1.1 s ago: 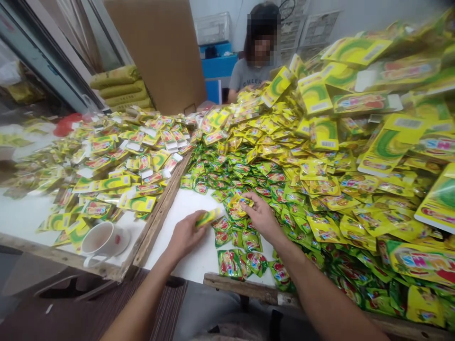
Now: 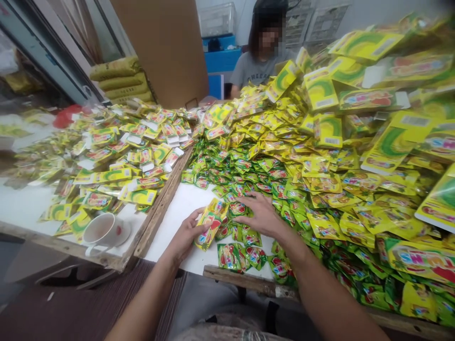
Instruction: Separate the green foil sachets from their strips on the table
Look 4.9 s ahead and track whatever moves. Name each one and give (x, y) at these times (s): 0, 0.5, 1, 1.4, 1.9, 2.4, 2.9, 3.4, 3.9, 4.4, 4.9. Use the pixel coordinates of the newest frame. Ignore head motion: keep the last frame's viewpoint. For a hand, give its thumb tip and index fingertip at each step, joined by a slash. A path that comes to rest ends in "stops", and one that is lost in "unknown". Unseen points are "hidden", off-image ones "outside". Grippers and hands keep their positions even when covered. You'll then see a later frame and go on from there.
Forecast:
yellow snack carton: (211, 223) (208, 225) (217, 234) (219, 228) (218, 229) (221, 224) (221, 228) (221, 226) (215, 229) (220, 227) hidden
bunch of yellow and green sachets: (238, 207) (238, 201) (236, 205) (235, 209) (232, 214) (232, 209) (233, 214) (233, 209) hidden hidden hidden
left hand: (212, 224)/(211, 208) (213, 224)/(211, 208) (224, 233)/(228, 215) (224, 228)/(226, 210) (223, 226)/(224, 209) (223, 221)/(223, 205) (220, 226)/(223, 210) (222, 224)/(223, 208) (217, 222)/(220, 209) (232, 225)/(229, 214) (156, 121)/(142, 113)
right hand: (234, 213)/(233, 199) (243, 198)/(235, 194) (229, 213)/(226, 217) (230, 210)/(228, 204) (228, 209)/(229, 205) (228, 206)/(232, 210) (235, 207)/(234, 210) (236, 204)/(237, 209) (227, 214)/(225, 219) (226, 217)/(224, 209) (236, 208)/(231, 200)

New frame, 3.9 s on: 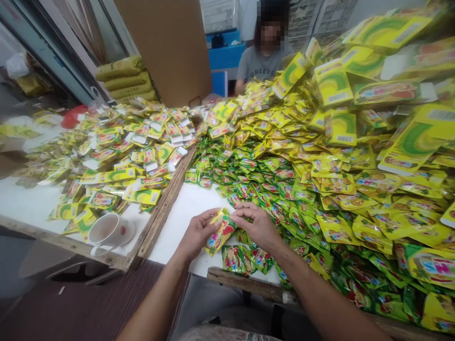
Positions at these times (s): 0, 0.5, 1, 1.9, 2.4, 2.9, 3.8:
bunch of yellow and green sachets: hidden hidden hidden (240, 195) (244, 202) (238, 208) (240, 215)
left hand: (223, 224)/(225, 210) (238, 228)/(235, 216) (160, 120)/(146, 112) (239, 197)/(235, 200) (222, 218)/(217, 215) (234, 216)/(223, 209) (233, 218)/(230, 213)
right hand: (232, 216)/(231, 220) (231, 219)/(230, 210) (242, 210)/(237, 201) (245, 199)/(246, 195) (246, 203)/(247, 207) (240, 207)/(238, 205) (241, 215)/(238, 206)

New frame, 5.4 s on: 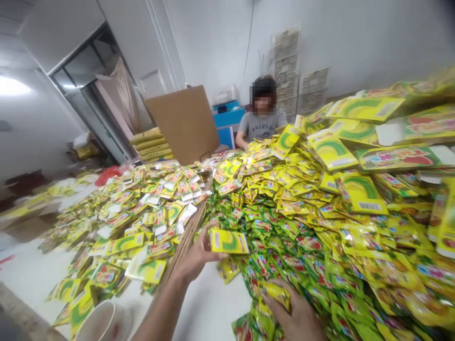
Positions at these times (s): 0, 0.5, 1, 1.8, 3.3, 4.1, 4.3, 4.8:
yellow snack carton: (229, 242) (244, 287) (232, 274) (248, 323) hidden hidden hidden hidden
bunch of yellow and green sachets: hidden (280, 282) (281, 284) (264, 297) hidden hidden hidden hidden
bunch of yellow and green sachets: hidden hidden hidden hidden hidden (260, 223) (245, 277) (249, 309)
left hand: (226, 248)/(219, 223) (248, 301)/(234, 274) (231, 299)/(232, 272) (248, 326)/(250, 305) unknown

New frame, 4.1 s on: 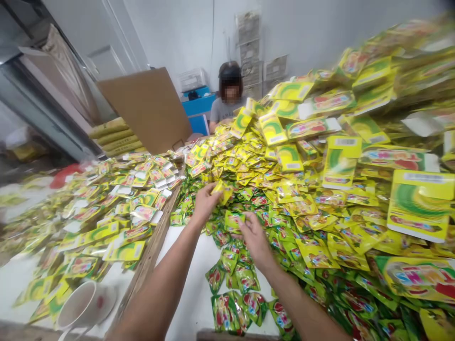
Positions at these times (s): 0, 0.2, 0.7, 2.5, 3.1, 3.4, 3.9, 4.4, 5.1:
yellow snack carton: hidden hidden hidden hidden (209, 258) (213, 260) (217, 263) (212, 264) (207, 275)
bunch of yellow and green sachets: (222, 191) (212, 234) (215, 255) (227, 235) (233, 239) (234, 240) (230, 238) hidden hidden
left hand: (224, 192)/(225, 189) (215, 232)/(210, 224) (214, 256)/(210, 247) unknown
right hand: (237, 220)/(237, 219) (229, 227)/(233, 224) (223, 242)/(221, 235) (227, 234)/(231, 239) (229, 239)/(233, 240) (229, 240)/(232, 237) (223, 240)/(229, 238) (220, 248)/(219, 249) (215, 266)/(212, 252)

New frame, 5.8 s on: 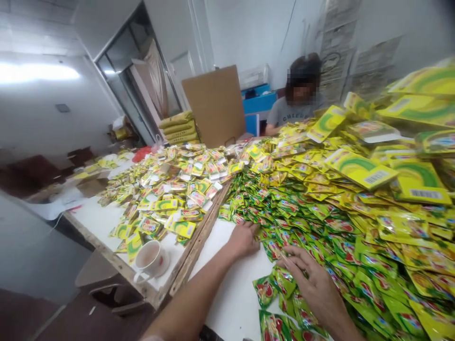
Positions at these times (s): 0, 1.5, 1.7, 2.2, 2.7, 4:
yellow snack carton: (360, 169) (360, 169) (360, 169) (360, 169) (375, 173) (267, 271)
green foil sachet: hidden (282, 259) (283, 254) (321, 247) (295, 249) (284, 250)
left hand: (257, 237)/(261, 231) (282, 236)/(284, 234) (285, 233)/(287, 229) (321, 237)/(319, 215) (349, 185)/(378, 162) (269, 260)/(264, 254)
right hand: (285, 257)/(282, 251) (286, 256)/(284, 254) (288, 255)/(287, 251) (309, 242)/(303, 242) (297, 253)/(296, 258) (289, 254)/(289, 251)

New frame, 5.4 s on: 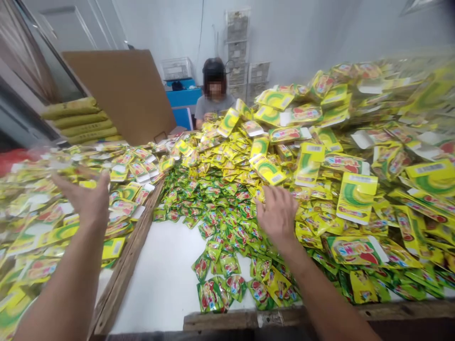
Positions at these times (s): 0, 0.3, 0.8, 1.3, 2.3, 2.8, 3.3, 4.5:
yellow snack carton: (269, 170) (263, 193) (252, 214) (252, 214) (252, 214) (252, 214) (249, 212) (211, 247)
bunch of yellow and green sachets: hidden hidden (222, 230) (196, 247) (212, 261) (227, 249) (291, 220) (223, 225)
left hand: (194, 212)/(192, 216) (203, 212)/(198, 226) (199, 230)/(194, 229) (189, 235)/(188, 239) (203, 280)/(191, 280) (221, 250)/(213, 245) (250, 205)/(242, 205) (209, 258)/(211, 240)
right hand: (257, 201)/(259, 190) (248, 213)/(243, 203) (223, 231)/(224, 219) (194, 251)/(202, 248) (212, 261)/(219, 258) (227, 249)/(229, 245) (292, 218)/(297, 219) (220, 221)/(224, 223)

